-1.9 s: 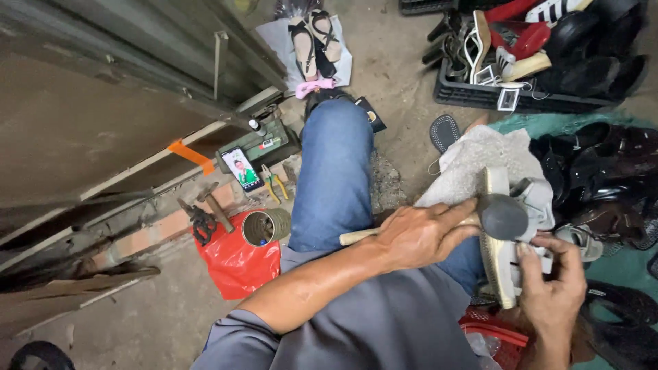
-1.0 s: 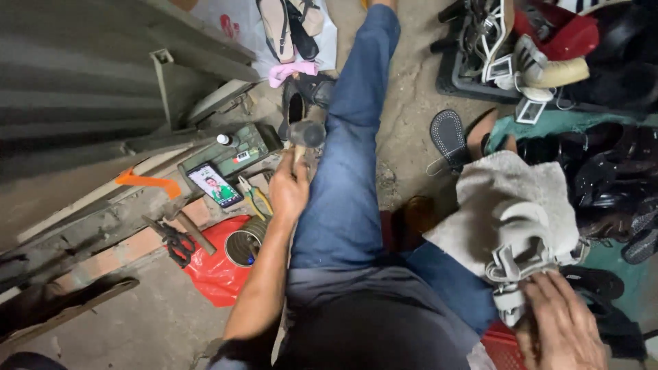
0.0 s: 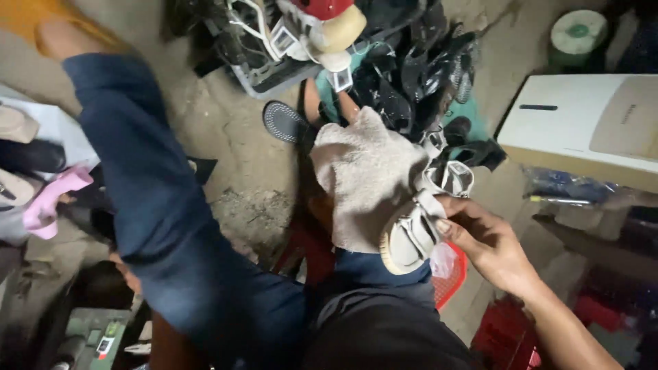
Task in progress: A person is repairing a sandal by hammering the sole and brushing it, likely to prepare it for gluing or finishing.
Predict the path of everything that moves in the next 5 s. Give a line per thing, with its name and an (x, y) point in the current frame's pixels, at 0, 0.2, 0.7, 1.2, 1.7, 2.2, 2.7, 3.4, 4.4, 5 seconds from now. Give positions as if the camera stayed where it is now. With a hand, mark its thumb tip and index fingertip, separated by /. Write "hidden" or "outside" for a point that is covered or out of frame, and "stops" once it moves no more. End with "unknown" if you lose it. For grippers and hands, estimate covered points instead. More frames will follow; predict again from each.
yellow wooden shoe brush: (119, 255) (114, 264) (93, 302) (417, 248) (430, 235) (406, 243) (386, 238) (444, 248) (531, 292) (476, 263)
light grey strap sandal: (424, 221) (422, 227) (446, 256) (457, 244) (464, 245) (457, 253) (476, 273) (479, 260) (431, 210) (450, 208)
left hand: (193, 185)/(174, 183) (157, 221)/(135, 226) (134, 327)/(87, 322) (401, 277)/(385, 251) (412, 263)/(400, 235) (392, 262)/(375, 233) (375, 256)/(354, 228) (435, 267)/(420, 242) (503, 292)/(496, 268) (450, 282)/(448, 253)
right hand: (444, 223)/(436, 215) (444, 229)/(433, 217) (449, 265)/(440, 266) (485, 220)/(422, 211) (494, 217)/(423, 212) (484, 221)/(453, 234) (518, 244)/(461, 255) (543, 240)/(468, 240) (436, 265)/(451, 229) (452, 253)/(456, 224)

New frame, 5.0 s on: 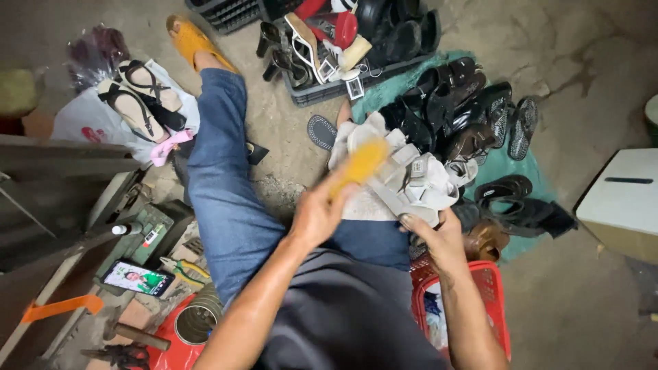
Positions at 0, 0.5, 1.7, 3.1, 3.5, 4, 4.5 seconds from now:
yellow wooden shoe brush: (362, 164) (400, 216) (351, 152) (379, 188) (246, 161) (210, 181) (205, 192)
light grey strap sandal: (406, 180) (403, 169) (410, 200) (356, 210) (415, 183) (495, 184) (488, 180)
light grey strap sandal: (463, 171) (463, 171) (463, 171) (463, 171) (463, 171) (463, 171) (449, 177)
left hand: (355, 197)/(355, 170) (374, 228)/(373, 212) (339, 174)/(338, 151) (351, 225)/(352, 191) (247, 188)/(231, 161) (212, 198)/(194, 187) (213, 216)/(179, 202)
right hand: (403, 223)/(415, 201) (419, 206)/(416, 211) (431, 227)/(434, 216) (384, 241)/(396, 202) (458, 214)/(454, 209) (499, 193)/(486, 196) (443, 183)/(447, 191)

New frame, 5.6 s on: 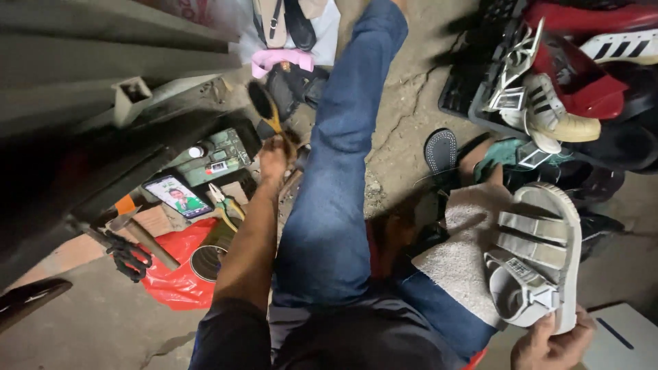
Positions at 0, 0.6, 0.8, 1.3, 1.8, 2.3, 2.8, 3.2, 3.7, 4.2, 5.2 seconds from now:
rubber mallet with wooden handle: (297, 170) (289, 164) (286, 166) (464, 327) (532, 345) (529, 337) (517, 304) (554, 319) (566, 347) (553, 282) (499, 237)
light grey strap sandal: (535, 257) (530, 251) (524, 256) (521, 299) (554, 312) (560, 342) (538, 335) (519, 320) (482, 304) (515, 328) (552, 348)
left hand: (278, 138)/(283, 147) (288, 177)/(286, 178) (288, 173)/(286, 172) (430, 332)/(429, 321) (492, 352)/(487, 343) (494, 337)/(488, 331) (472, 311)/(473, 306) (518, 323)/(512, 323) (544, 349)/(533, 326) (539, 299)/(531, 288) (482, 235)/(492, 241)
right hand: (550, 315)/(566, 310) (535, 302)/(560, 296) (528, 306)/(544, 291) (487, 311)/(522, 292) (499, 318)/(549, 309) (514, 339)/(553, 329) (501, 340)/(536, 324) (488, 342)/(519, 316) (473, 331)/(494, 299) (511, 309)/(532, 279) (555, 314)/(560, 294)

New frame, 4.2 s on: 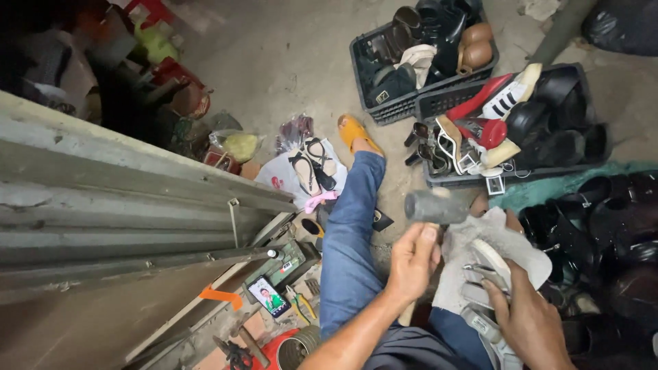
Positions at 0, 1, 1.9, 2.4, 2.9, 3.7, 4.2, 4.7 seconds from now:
rubber mallet with wooden handle: (430, 221) (433, 228) (462, 252) (465, 250) (477, 255) (474, 248) (483, 277) (477, 317)
light grey strap sandal: (491, 300) (513, 302) (513, 307) (518, 307) (526, 317) (501, 283) (505, 280) (516, 282)
left hand: (443, 242)/(449, 243) (432, 234)/(446, 238) (456, 259)/(467, 262) (456, 259)/(464, 266) (467, 270)/(472, 273) (466, 267)/(460, 267) (466, 289)/(465, 294) (462, 323)/(463, 320)
right hand: (488, 288)/(503, 261) (516, 274)/(523, 261) (520, 357)/(555, 296) (527, 327)/(537, 294) (545, 302)/(533, 272) (520, 266)/(523, 247) (527, 269)/(527, 250) (541, 275)/(535, 258)

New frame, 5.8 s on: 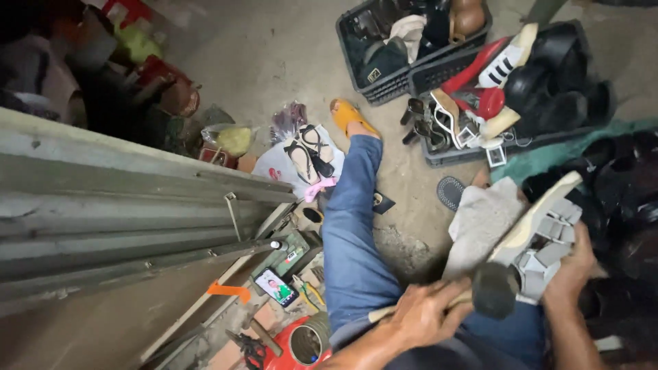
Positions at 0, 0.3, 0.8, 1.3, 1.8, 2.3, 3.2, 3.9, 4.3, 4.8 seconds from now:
rubber mallet with wooden handle: (477, 295) (478, 292) (475, 287) (485, 301) (468, 264) (486, 260) (480, 255) (464, 251) (478, 245) (473, 239)
light grey strap sandal: (537, 236) (546, 242) (549, 248) (551, 250) (572, 217) (557, 213) (566, 220) (550, 243) (544, 259) (545, 257)
left hand: (465, 311)/(471, 286) (469, 307)/(472, 280) (470, 303)/(472, 275) (479, 313)/(479, 285) (459, 283)/(449, 292) (478, 274)/(480, 253) (468, 269)/(457, 280) (460, 261)/(454, 275) (465, 262)/(453, 272) (462, 251)/(455, 263)
right hand: (560, 245)/(569, 222) (546, 248)/(567, 225) (543, 267)/(568, 238) (572, 225)/(613, 200) (590, 221)/(657, 206) (566, 222)/(638, 207) (573, 207)/(636, 180) (552, 229)/(584, 184) (552, 241)/(576, 198) (552, 238)/(572, 198)

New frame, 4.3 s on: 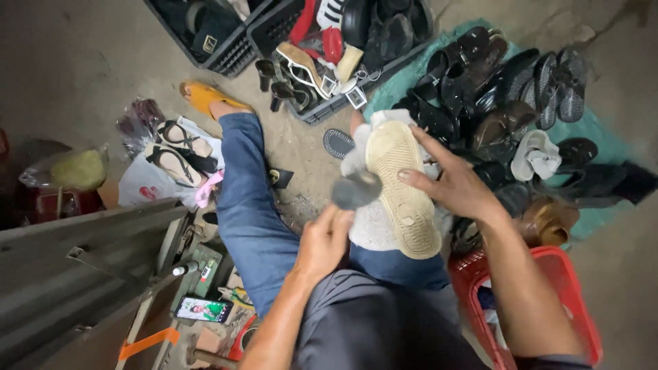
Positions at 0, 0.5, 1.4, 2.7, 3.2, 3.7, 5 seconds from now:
rubber mallet with wooden handle: (352, 197) (345, 194) (316, 189) (341, 156) (365, 172) (343, 159) (415, 235)
light grey strap sandal: (403, 190) (405, 187) (419, 206) (385, 190) (390, 188) (398, 191) (376, 178)
left hand: (345, 218)/(339, 232) (339, 210)/(338, 223) (326, 207)/(324, 224) (341, 177)/(337, 165) (367, 195)/(354, 177) (345, 183)/(347, 195) (408, 258)/(411, 227)
right hand: (402, 173)/(412, 124) (404, 168)/(410, 125) (401, 188)/(394, 156) (401, 238)/(418, 189) (398, 230)/(410, 182) (396, 232)/(430, 190) (424, 225)/(416, 191)

